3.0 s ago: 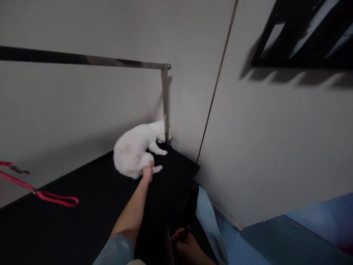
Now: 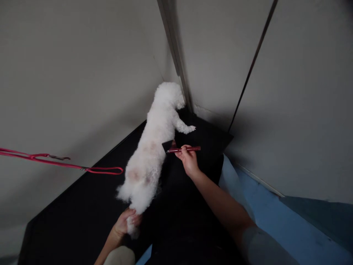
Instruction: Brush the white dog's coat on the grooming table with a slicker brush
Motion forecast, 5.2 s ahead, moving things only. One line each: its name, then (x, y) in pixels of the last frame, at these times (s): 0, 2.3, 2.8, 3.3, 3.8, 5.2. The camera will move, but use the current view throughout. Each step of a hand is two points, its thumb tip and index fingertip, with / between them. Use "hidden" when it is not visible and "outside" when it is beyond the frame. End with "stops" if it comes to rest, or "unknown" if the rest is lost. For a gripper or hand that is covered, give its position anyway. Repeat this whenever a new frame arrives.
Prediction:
red-handled slicker brush: (176, 149) (164, 214) (166, 211) (182, 185) (169, 202) (182, 156)
small white dog: hidden (158, 142) (157, 143) (159, 139) (158, 137) (169, 123)
right hand: (175, 155)/(175, 157) (172, 202)/(174, 202) (170, 202)/(172, 199) (183, 191)/(183, 190) (177, 194)/(178, 195) (180, 170)/(177, 168)

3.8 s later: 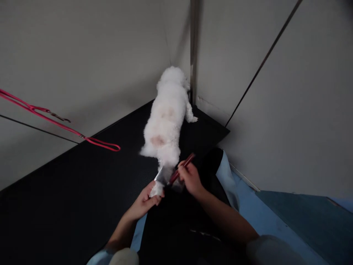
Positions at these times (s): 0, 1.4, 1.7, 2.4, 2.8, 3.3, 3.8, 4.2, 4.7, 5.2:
red-handled slicker brush: (172, 174) (186, 138) (184, 142) (188, 155) (187, 154) (192, 159) (196, 169) (201, 171) (209, 174) (211, 178)
small white dog: (167, 115) (175, 106) (176, 106) (176, 105) (175, 105) (176, 105) (177, 106) (177, 107) (177, 107) (174, 105)
left hand: (161, 196)/(164, 192) (170, 142)/(171, 142) (175, 140)/(177, 145) (179, 138)/(188, 148) (183, 142)/(190, 149) (183, 147)/(191, 151) (183, 149)/(191, 150) (191, 154)/(194, 158) (192, 158)/(198, 159) (191, 158)/(196, 158)
right hand: (180, 167)/(180, 169) (183, 150)/(179, 148) (182, 155)/(179, 154) (189, 166)/(183, 165) (191, 168)/(184, 167) (195, 174)/(188, 172) (199, 181)/(192, 179) (204, 182)/(197, 180) (212, 188)/(205, 188) (220, 189)/(212, 189)

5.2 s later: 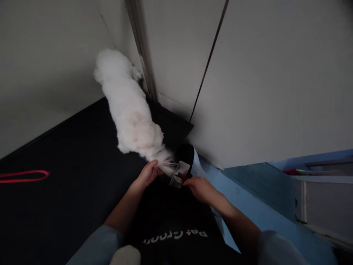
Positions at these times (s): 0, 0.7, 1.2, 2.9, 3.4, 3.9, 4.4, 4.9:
red-handled slicker brush: (181, 176) (168, 170) (176, 172) (158, 167) (159, 161) (150, 150) (149, 156) (148, 157)
right hand: (190, 184)/(183, 187) (183, 181)/(177, 174) (188, 179)/(183, 176) (160, 168)/(161, 173) (163, 169)/(165, 171) (158, 165)/(161, 166) (165, 165)/(166, 166) (167, 165)/(166, 166)

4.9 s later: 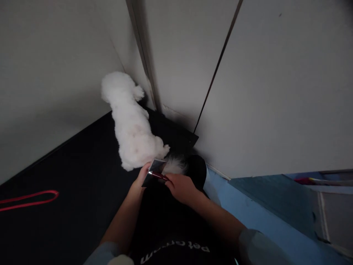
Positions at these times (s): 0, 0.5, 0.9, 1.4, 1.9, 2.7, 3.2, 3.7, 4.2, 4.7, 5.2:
red-handled slicker brush: (155, 174) (163, 173) (175, 173) (158, 169) (167, 173) (165, 185) (167, 171) (156, 165) (185, 188) (183, 188) (189, 192)
left hand: (155, 162)/(158, 163) (158, 165)/(162, 166) (159, 167)/(162, 166) (153, 163)/(160, 162) (150, 160)/(159, 159) (156, 165)/(158, 164) (167, 182)/(164, 188) (161, 189)/(160, 191) (161, 157)/(163, 155) (161, 157)/(164, 158) (164, 160)/(169, 161)
right hand: (174, 182)/(174, 183) (175, 181)/(172, 179) (185, 183)/(183, 182) (175, 179)/(173, 179) (174, 179)/(174, 181) (177, 187)/(177, 189) (177, 178)/(176, 179) (168, 175)/(171, 175) (193, 193)/(194, 196) (191, 198)/(191, 199) (198, 202)/(198, 203)

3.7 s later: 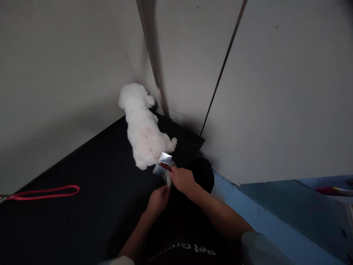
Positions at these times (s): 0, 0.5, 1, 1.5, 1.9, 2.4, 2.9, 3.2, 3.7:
red-handled slicker brush: (164, 166) (192, 189) (190, 189) (196, 194) (193, 177) (197, 184) (204, 189) (194, 181) (196, 184)
left hand: (169, 189)/(168, 191) (168, 159)/(170, 157) (168, 159)/(172, 159) (171, 162)/(176, 163) (176, 167)/(180, 168) (177, 170)/(181, 169) (179, 171)/(184, 171) (180, 171)/(185, 172) unknown
right hand: (176, 175)/(178, 176) (200, 194)/(201, 197) (198, 200)/(198, 201) (206, 204)/(205, 206) (203, 187)/(202, 186) (209, 194)/(207, 193) (215, 195)/(214, 198) (206, 190)/(204, 192) (203, 184)/(202, 187)

